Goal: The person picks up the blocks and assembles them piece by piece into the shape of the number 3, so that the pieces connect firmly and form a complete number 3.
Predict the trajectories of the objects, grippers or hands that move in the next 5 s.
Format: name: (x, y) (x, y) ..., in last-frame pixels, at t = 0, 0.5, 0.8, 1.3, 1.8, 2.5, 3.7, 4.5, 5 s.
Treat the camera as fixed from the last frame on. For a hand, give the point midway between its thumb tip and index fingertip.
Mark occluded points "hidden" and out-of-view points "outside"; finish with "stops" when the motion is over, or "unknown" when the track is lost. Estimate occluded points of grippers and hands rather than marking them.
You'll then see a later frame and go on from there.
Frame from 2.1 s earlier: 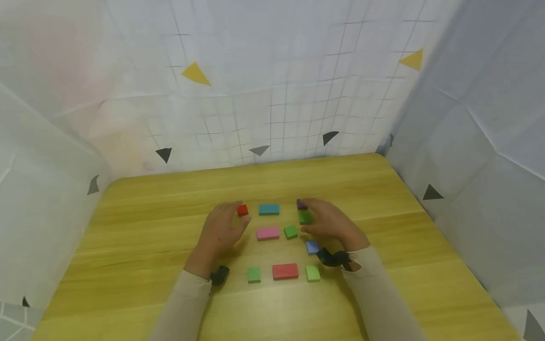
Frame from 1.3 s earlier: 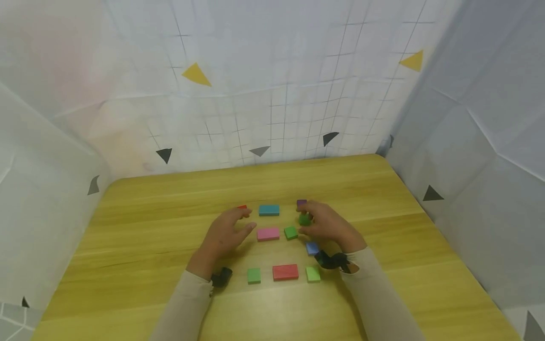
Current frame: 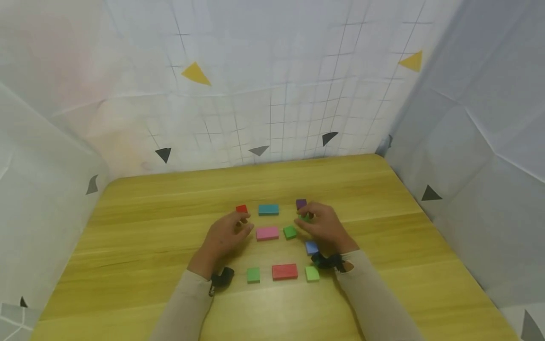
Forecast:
left hand: (257, 221) (261, 226) (263, 228) (266, 232) stops
right hand: (302, 219) (300, 225) (297, 229) (297, 231) (297, 234) (295, 234) (293, 235) (305, 221) (307, 219)

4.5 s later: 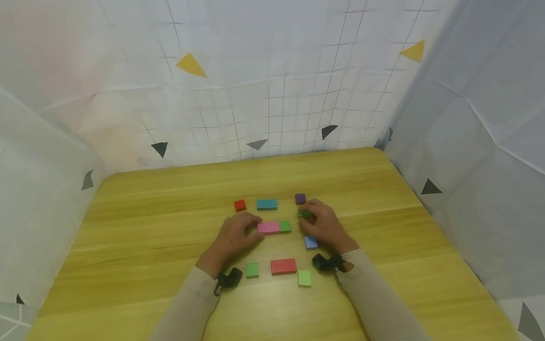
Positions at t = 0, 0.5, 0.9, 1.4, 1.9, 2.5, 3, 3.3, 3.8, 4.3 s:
green square block: (304, 213) (303, 213) (302, 214) (298, 215) (296, 215) (292, 215) stops

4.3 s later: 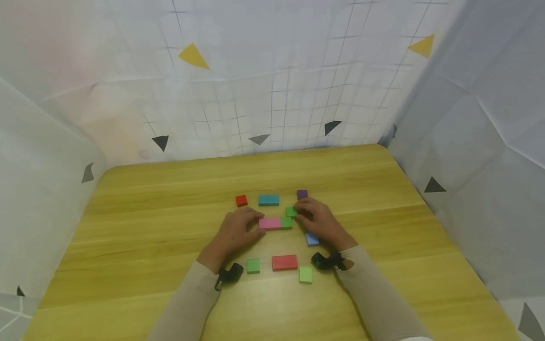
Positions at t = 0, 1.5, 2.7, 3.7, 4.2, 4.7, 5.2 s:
right hand: (300, 213) (314, 225) (317, 237) (315, 241) (312, 241) stops

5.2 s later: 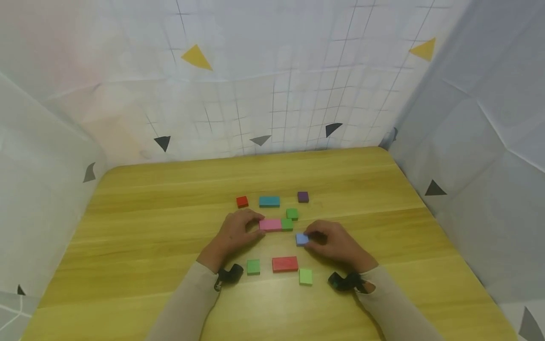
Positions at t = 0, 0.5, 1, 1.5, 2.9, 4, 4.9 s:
right hand: (310, 241) (308, 240) (306, 239) (305, 239) (303, 236) (313, 244) (314, 269)

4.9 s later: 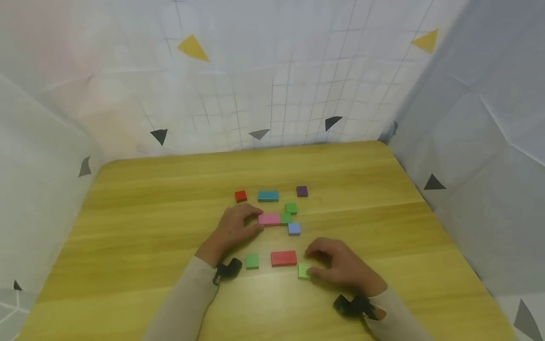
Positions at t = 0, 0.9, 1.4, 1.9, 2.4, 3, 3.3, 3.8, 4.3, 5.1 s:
lime green square block: (304, 271) (304, 268) (307, 258) (305, 249) (305, 249) (302, 246) (300, 245) (297, 243) stops
right hand: (313, 264) (314, 268) (317, 260) (315, 252) (314, 251) (311, 252) (309, 251) (307, 250) stops

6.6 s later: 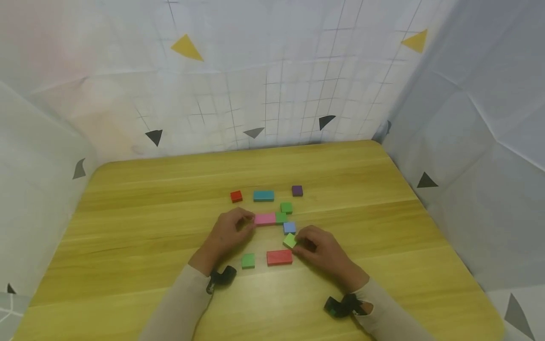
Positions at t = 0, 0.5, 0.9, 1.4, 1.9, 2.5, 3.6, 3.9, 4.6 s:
left hand: (260, 222) (267, 234) (278, 250) (282, 259) (280, 258) (277, 255) (275, 251) stops

